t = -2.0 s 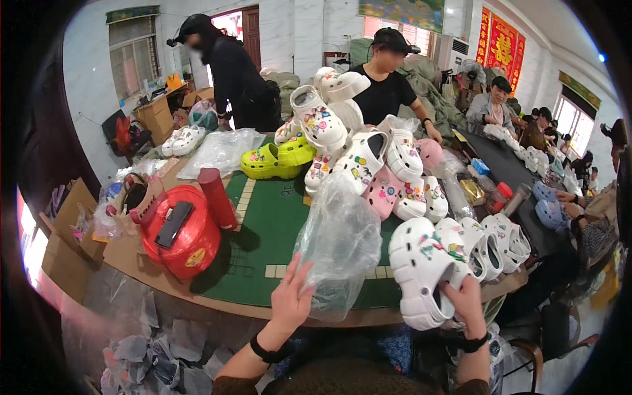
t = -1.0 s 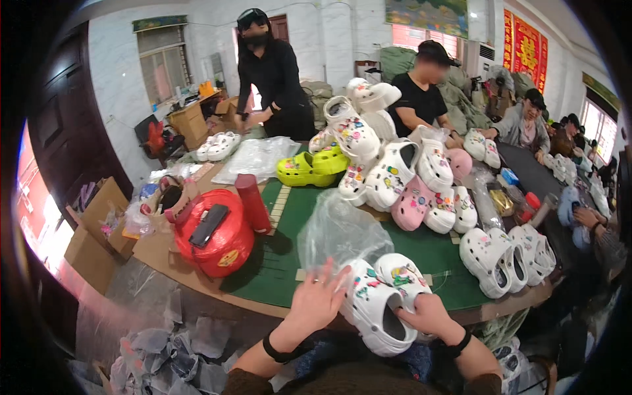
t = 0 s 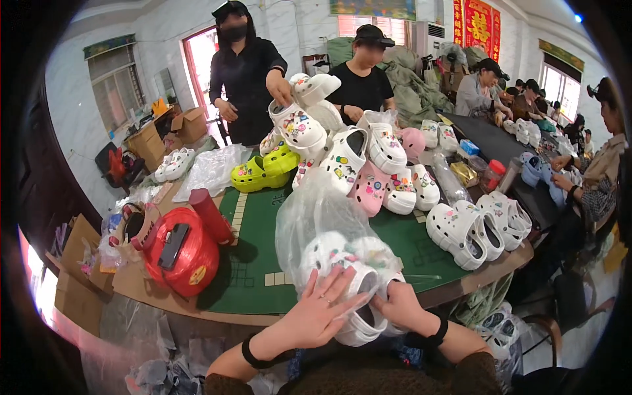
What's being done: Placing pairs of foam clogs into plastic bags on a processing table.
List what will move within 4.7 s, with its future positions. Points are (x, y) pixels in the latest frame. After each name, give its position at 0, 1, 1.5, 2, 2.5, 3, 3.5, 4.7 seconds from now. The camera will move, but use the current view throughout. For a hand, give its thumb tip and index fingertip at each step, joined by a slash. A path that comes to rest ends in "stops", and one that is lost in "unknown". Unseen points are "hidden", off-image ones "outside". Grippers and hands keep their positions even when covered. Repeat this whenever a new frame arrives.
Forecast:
pair of white clogs with green charms: (351, 281) (359, 250) (367, 250) (372, 240) (388, 245) (361, 246) (362, 249) (385, 259)
clear plastic bag: (324, 232) (355, 258) (364, 243) (374, 234) (388, 239) (361, 249) (368, 271) (397, 268)
left hand: (346, 318)/(367, 295) (339, 318)/(307, 280) (334, 298)/(308, 265) (305, 282)/(291, 262) (326, 286)/(300, 262) (308, 290)/(299, 275) (283, 333)/(281, 298) (342, 310)/(320, 280)
right hand: (369, 297)/(382, 297) (348, 302)/(351, 271) (361, 299)/(374, 248) (351, 299)/(372, 263) (383, 278)/(386, 263) (359, 289)/(366, 276) (412, 308)/(410, 282) (337, 304)/(347, 272)

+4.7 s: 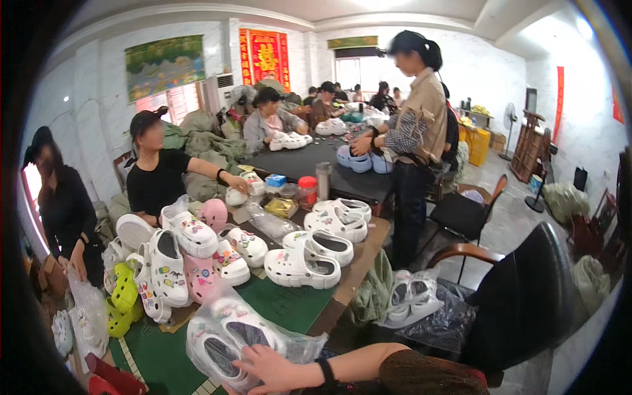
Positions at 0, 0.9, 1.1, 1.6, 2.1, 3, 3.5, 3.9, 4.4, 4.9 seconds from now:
pair of white clogs with green charms: (234, 341) (255, 337) (313, 298) (456, 301) (443, 321) (435, 326) stops
clear plastic bag: (249, 341) (267, 345) (323, 314) (456, 309) (442, 324) (436, 328) stops
pair of white clogs with pastel charms: (308, 260) (308, 260) (308, 260) (308, 260) (308, 260) (304, 261) (244, 330) (238, 337) (236, 336) (228, 342)
clear plastic bag: hidden hidden hidden hidden hidden hidden (239, 333) (231, 353) (250, 338) (241, 370)
left hand: (261, 387)/(224, 376) outside/(225, 392) outside/(217, 389) outside/(229, 386) outside/(231, 389) outside/(232, 392) (261, 375)/(230, 356) (267, 375)/(211, 359) (267, 379)/(210, 360) (235, 390)/(211, 378)
right hand: (252, 387)/(233, 359) (287, 393)/(273, 372) (346, 354)/(352, 327) (456, 322)/(467, 305) (435, 315)/(440, 294) (316, 259)/(326, 251) (250, 334)/(261, 326) (240, 361)/(233, 349) (266, 337)/(265, 334) (253, 331)/(253, 337)

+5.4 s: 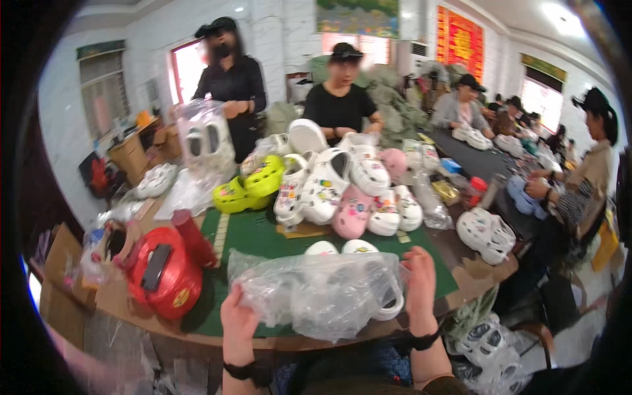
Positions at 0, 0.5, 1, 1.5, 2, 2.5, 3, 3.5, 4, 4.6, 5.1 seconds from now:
pair of white clogs with pastel charms: (355, 276) (355, 276) (355, 276) (355, 276) (355, 276) (355, 276) (355, 276) (355, 276) (352, 279) (423, 301) (358, 318)
clear plastic bag: (316, 289) (280, 279) (279, 291) (294, 244) (275, 275) (264, 308) (257, 300) (273, 266) (278, 276) (331, 275) (315, 257)
left hand: (235, 287)/(247, 275) (224, 280)/(231, 255) (213, 261)/(217, 229) (196, 222)/(192, 203) (217, 275)/(218, 264) (282, 327)/(259, 300) (260, 315)/(260, 305) (235, 296)/(242, 281) (269, 291)/(263, 273) (333, 289)/(337, 273) (304, 289)/(310, 275)
right hand: (418, 257)/(411, 250) (350, 300)/(334, 280) (364, 311)/(368, 273) (390, 232)/(400, 225) (316, 309)/(306, 294) (285, 358)/(273, 332) (308, 328)/(322, 276) (313, 280)/(315, 252) (341, 286)/(361, 279) (441, 300)/(445, 281) (375, 323)/(377, 315)

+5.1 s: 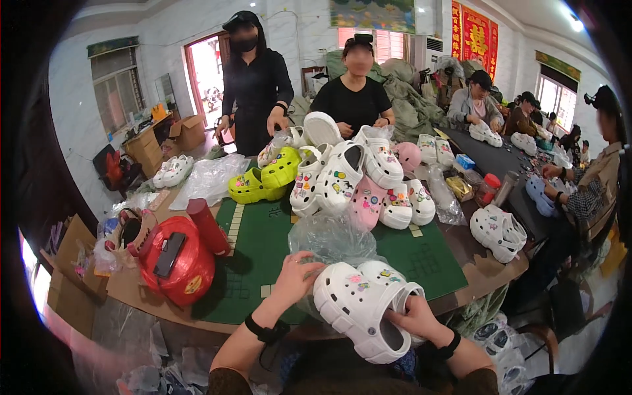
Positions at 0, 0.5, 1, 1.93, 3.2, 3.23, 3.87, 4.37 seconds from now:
pair of white clogs with pastel charms: (367, 308) (368, 303) (357, 288) (356, 265) (355, 271) (355, 270) (365, 263) (364, 268)
clear plastic bag: (329, 247) (333, 250) (334, 253) (360, 272) (353, 286) (354, 285) (364, 277) (357, 281)
left hand: (316, 278)/(323, 265) (347, 300)/(359, 283) (350, 298)/(362, 280) (331, 309)/(309, 269) (334, 318)/(304, 281) (334, 317)/(307, 281) (329, 314)/(315, 284) (317, 315)/(308, 285)
right hand: (384, 314)/(387, 307) (372, 317)/(388, 314) (363, 307)/(375, 302) (362, 287)/(372, 287) (386, 315)/(396, 285) (388, 312)/(395, 282) (361, 319)/(372, 278) (344, 316)/(349, 291)

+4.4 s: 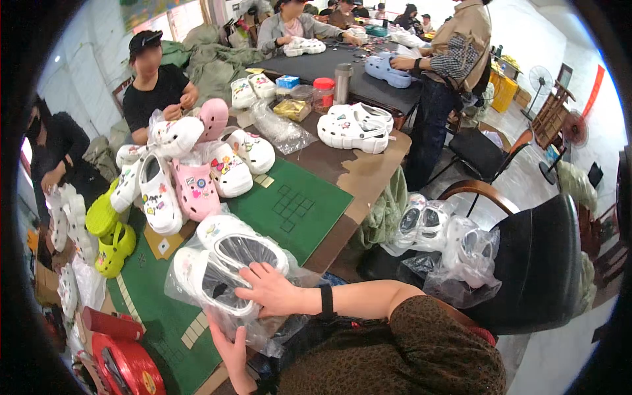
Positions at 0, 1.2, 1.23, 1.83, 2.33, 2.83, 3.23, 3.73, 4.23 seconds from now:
pair of white clogs with pastel charms: (229, 265) (421, 218) (421, 217) (405, 231) stops
clear plastic bag: (237, 279) (414, 226) (415, 225) (402, 240) stops
pair of white clogs with pink and teal charms: (354, 127) (354, 127) (354, 127) (354, 127) (358, 130) (360, 139) (252, 234) (205, 285) (202, 286)
left hand: (241, 330)/(210, 310) (247, 326)/(239, 316) (248, 325)/(240, 316) (245, 324)/(240, 317) (248, 322)/(243, 316) (247, 321)/(242, 315) (262, 317)/(223, 293) (255, 319)/(204, 294) (261, 306)/(205, 292)
right hand: (259, 314)/(239, 292) (393, 242)/(401, 224) (392, 242)/(400, 224) (374, 198)/(384, 189) (378, 130)/(386, 116) (377, 138)/(381, 135) (289, 222)/(297, 209) (224, 299)/(223, 283) (216, 281)/(219, 278)

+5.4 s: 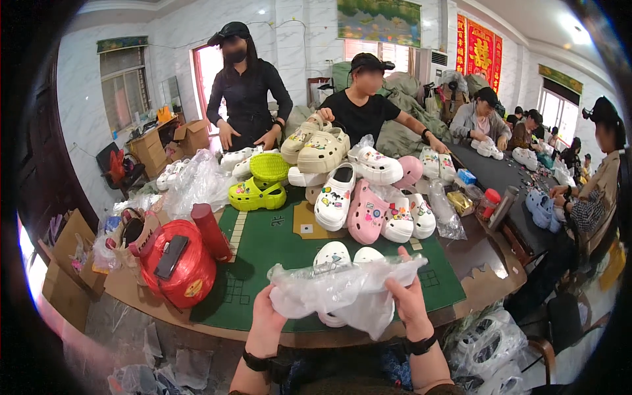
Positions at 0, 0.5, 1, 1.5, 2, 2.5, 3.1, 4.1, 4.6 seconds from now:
pair of white clogs with pink and teal charms: (348, 267) (348, 267) (348, 267) (348, 267) (348, 267) (348, 267) (354, 285) (389, 291) (378, 333)
frosted plastic bag with printed label: (344, 290) (321, 264) (346, 285) (338, 306) (307, 279) (299, 267) (294, 265) (301, 265) (318, 268)
left hand: (275, 284)/(284, 275) (247, 277)/(247, 283) (278, 325)/(273, 309) (306, 279)/(308, 274) (247, 254)/(247, 246) (245, 256)/(215, 241) (274, 284)/(278, 277) (289, 287)/(292, 268) (331, 293)/(338, 281)
right hand: (388, 283)/(398, 254) (432, 246)/(412, 234) (391, 278)/(396, 250) (387, 298)/(374, 272) (389, 280)/(369, 262) (370, 267)/(368, 255) (349, 286)/(372, 284) (404, 299)/(410, 294) (406, 332)/(395, 317)

